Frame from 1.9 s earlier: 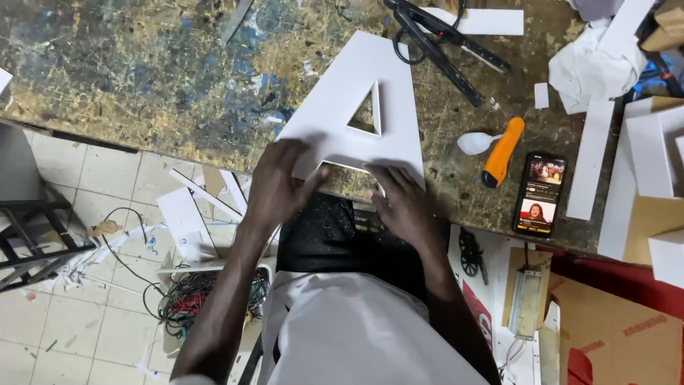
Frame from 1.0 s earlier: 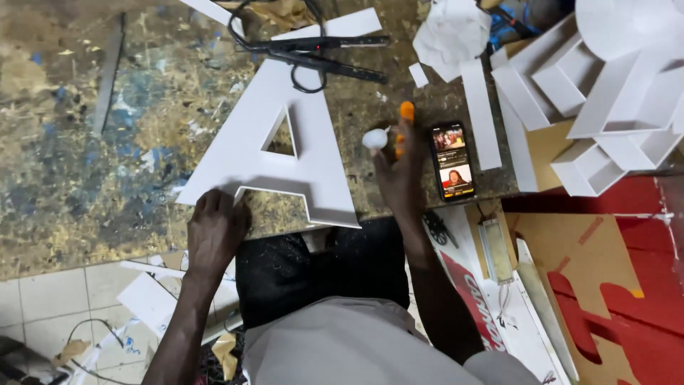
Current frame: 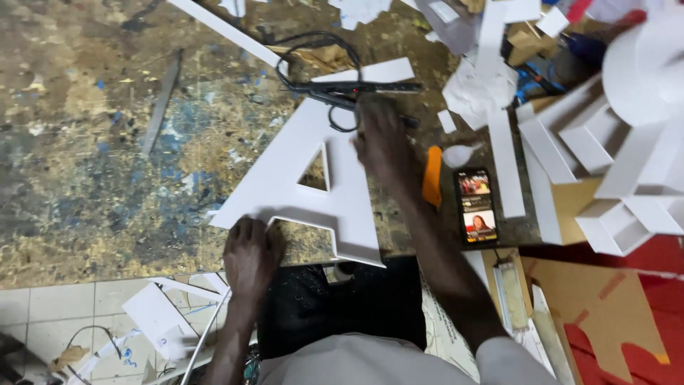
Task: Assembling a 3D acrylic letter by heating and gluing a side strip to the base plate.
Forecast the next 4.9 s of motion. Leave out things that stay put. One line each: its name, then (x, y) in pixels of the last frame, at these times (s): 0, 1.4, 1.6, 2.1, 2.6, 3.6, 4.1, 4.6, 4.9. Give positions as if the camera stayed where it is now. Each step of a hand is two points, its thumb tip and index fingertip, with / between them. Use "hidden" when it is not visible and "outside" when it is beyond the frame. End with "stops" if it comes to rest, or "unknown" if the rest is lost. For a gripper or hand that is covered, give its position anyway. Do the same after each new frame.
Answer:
white acrylic letter A: (307, 182) (325, 154) (325, 147) (317, 152) (318, 153) (318, 156) (317, 158) (307, 157) (304, 158)
long white side strip: (208, 326) (141, 344) (137, 325) (152, 311) (157, 317) (168, 309) (170, 309) (162, 307) (157, 310)
black corded hair straightener: (358, 96) (338, 185) (340, 200) (350, 222) (344, 223) (340, 223) stops
left hand: (276, 229)/(266, 234) (280, 233)/(266, 209) (275, 222)/(265, 200) (271, 223)/(269, 202) (275, 234)/(266, 194) (274, 238)/(271, 203) (273, 237)/(270, 200) (261, 212)/(264, 206) (260, 210)/(264, 206)
right hand: (352, 137)/(358, 103) (276, 230)/(267, 197) (266, 232)/(260, 197) (277, 240)/(276, 197) (266, 229)/(267, 193) (261, 227)/(256, 191) (260, 228)/(252, 194) (260, 240)/(251, 196) (265, 236)/(254, 195)

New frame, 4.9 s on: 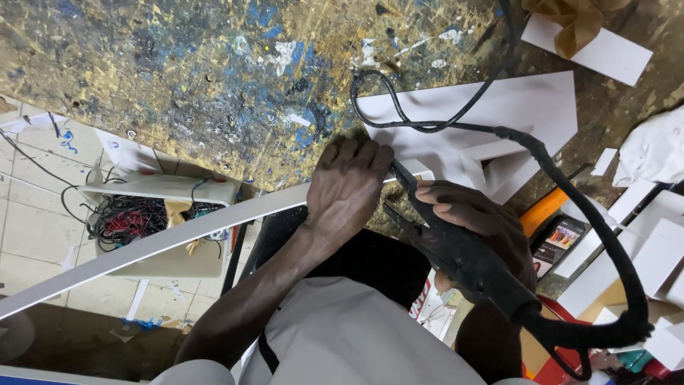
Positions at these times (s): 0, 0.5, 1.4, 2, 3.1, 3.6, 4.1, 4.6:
white acrylic letter A: (479, 144) (491, 143) (505, 151) (507, 154) (508, 154) (510, 155) (509, 153) (505, 146)
long white side strip: (198, 228) (186, 237) (162, 267) (163, 276) (169, 277) (174, 273) (173, 271) (172, 243)
black corded hair straightener: (460, 251) (474, 252) (458, 241) (468, 239) (475, 250) (476, 253) (481, 263) (479, 262)
left hand: (372, 162)/(380, 161) (373, 160)/(381, 156) (387, 172)/(375, 162) (380, 177)/(374, 164) (381, 178)/(376, 163) (381, 176)/(375, 172) (380, 174)/(374, 171) (380, 168)/(367, 160)
right hand: (437, 286)/(440, 208) (432, 279)/(441, 205) (427, 251)/(437, 217) (437, 250)/(445, 195) (445, 254)/(454, 202) (445, 257)/(451, 210) (449, 266)/(452, 222) (451, 267)/(450, 217)

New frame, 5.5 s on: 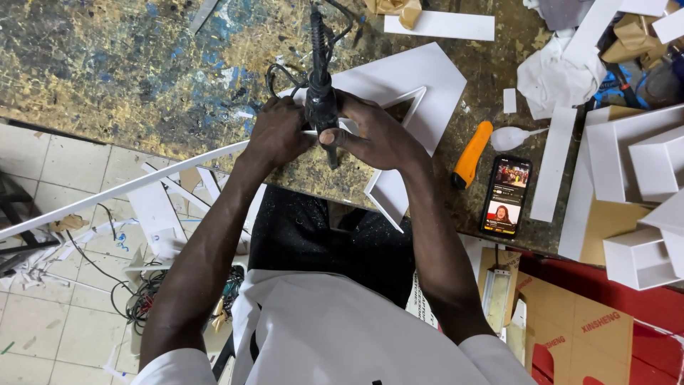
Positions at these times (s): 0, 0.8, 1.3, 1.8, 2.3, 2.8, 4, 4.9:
white acrylic letter A: (398, 96) (394, 97) (387, 97) (381, 111) (389, 127) (393, 118) (399, 116) (401, 116)
long white side strip: (155, 175) (144, 180) (143, 171) (151, 131) (170, 122) (188, 128) (176, 134) (227, 142)
black corded hair straightener: (323, 109) (331, 106) (361, 129) (396, 99) (403, 40) (441, 52) stops
left hand: (310, 138)/(306, 132) (295, 142)/(296, 120) (290, 159)/(300, 142) (273, 162)/(296, 152) (279, 157)/(294, 150) (290, 160)/(309, 150) (304, 166)/(301, 165) (320, 165)/(305, 157)
right hand: (321, 132)/(309, 91) (316, 135)/(306, 100) (336, 160)/(321, 132) (387, 115)/(376, 100) (396, 51)/(409, 17) (366, 166)/(361, 142) (366, 173)/(358, 169) (488, 191)/(541, 179)

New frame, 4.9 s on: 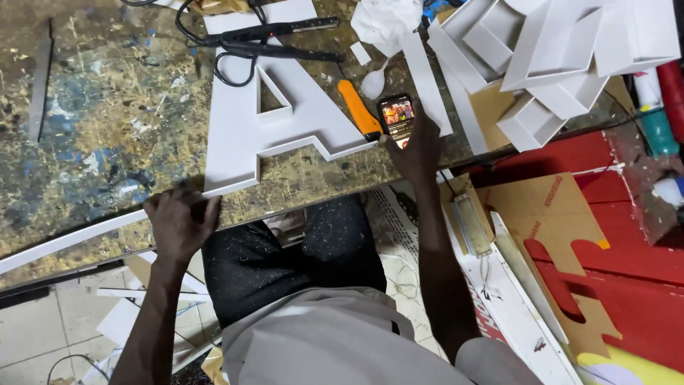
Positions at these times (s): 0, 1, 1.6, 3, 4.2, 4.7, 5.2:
long white side strip: (112, 225) (95, 232) (96, 233) (88, 230) (100, 229) stops
translucent glue squeeze bottle: (373, 83) (373, 83) (376, 86) (229, 145) (211, 153) (232, 140) (227, 143)
left hand: (222, 197)/(205, 198) (221, 197)/(206, 199) (222, 201)/(208, 200) (210, 202)/(208, 207) (215, 209)/(211, 207) stops
right hand: (382, 139)/(415, 104) (383, 138)/(420, 95) (366, 104)/(389, 70) (203, 149)/(215, 136) (186, 155)/(196, 147) (206, 143)/(219, 136) (203, 147)/(212, 138)

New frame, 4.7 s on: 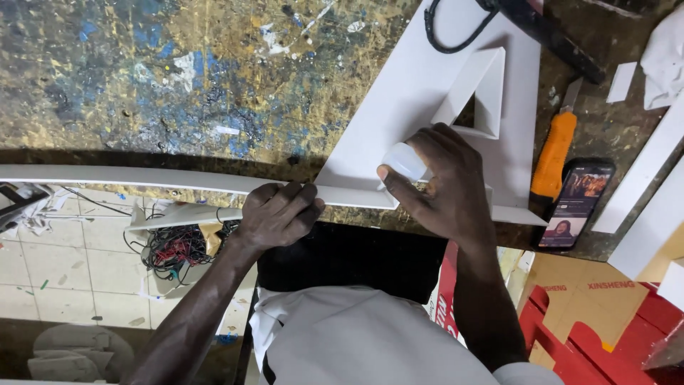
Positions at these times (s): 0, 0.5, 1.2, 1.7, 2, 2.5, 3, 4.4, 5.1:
white acrylic letter A: (449, 115) (449, 118) (449, 123) (453, 131) (453, 132) (452, 131) (450, 135) (448, 128) (451, 127)
long white side strip: (192, 180) (186, 179) (169, 179) (157, 187) (157, 189) (156, 184) (158, 192) (179, 180) (183, 180)
translucent glue squeeze bottle: (405, 163) (396, 164) (420, 189) (396, 202) (396, 200) (395, 198) (396, 202) (379, 176) (389, 178)
left hand: (323, 207)/(322, 205) (323, 207)/(323, 205) (307, 203)/(309, 201) (300, 195)/(306, 194) (306, 194)/(308, 193) (306, 195)/(304, 192) (310, 194)/(305, 200) stops
right hand: (379, 169)/(398, 160) (373, 173)/(390, 161) (397, 209)/(413, 172) (380, 214)/(396, 191) (378, 214)/(392, 190) (377, 220)/(389, 189) (378, 223)/(389, 191) (352, 175)/(361, 161) (364, 181)/(371, 165)

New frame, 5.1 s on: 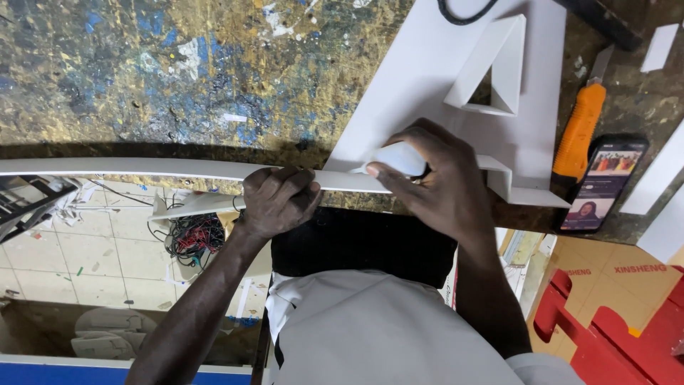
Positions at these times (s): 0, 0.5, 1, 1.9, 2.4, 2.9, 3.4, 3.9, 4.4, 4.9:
white acrylic letter A: (465, 105) (452, 92) (442, 88) (465, 124) (461, 122) (456, 102) (460, 105) (467, 115) (464, 113) (441, 76)
long white side strip: (192, 168) (202, 173) (184, 178) (159, 215) (173, 203) (145, 184) (121, 187) (133, 211) (138, 214) (93, 219)
black corded hair straightener: (622, 51) (622, 51) (622, 51) (622, 51) (622, 51) (622, 51) outside outside (628, 232) (621, 135)
translucent glue squeeze bottle: (399, 160) (496, 191) (655, 126) (645, 113) stops
left hand: (323, 182)/(318, 188) (312, 182)/(307, 178) (319, 170)/(303, 165) (333, 189)/(321, 184) (333, 182)/(319, 179) (327, 175)/(318, 171) (327, 180)/(317, 179) (338, 187)/(325, 187) (338, 190)/(323, 190) (328, 175)/(312, 179)
right hand: (372, 164)/(378, 148) (492, 219)/(510, 187) (652, 138)/outside (566, 198)/(655, 168) (569, 200)/(652, 168) (549, 109)/(613, 66) (569, 16)/outside outside (547, 221)/(565, 165) (596, 113)/(591, 58)

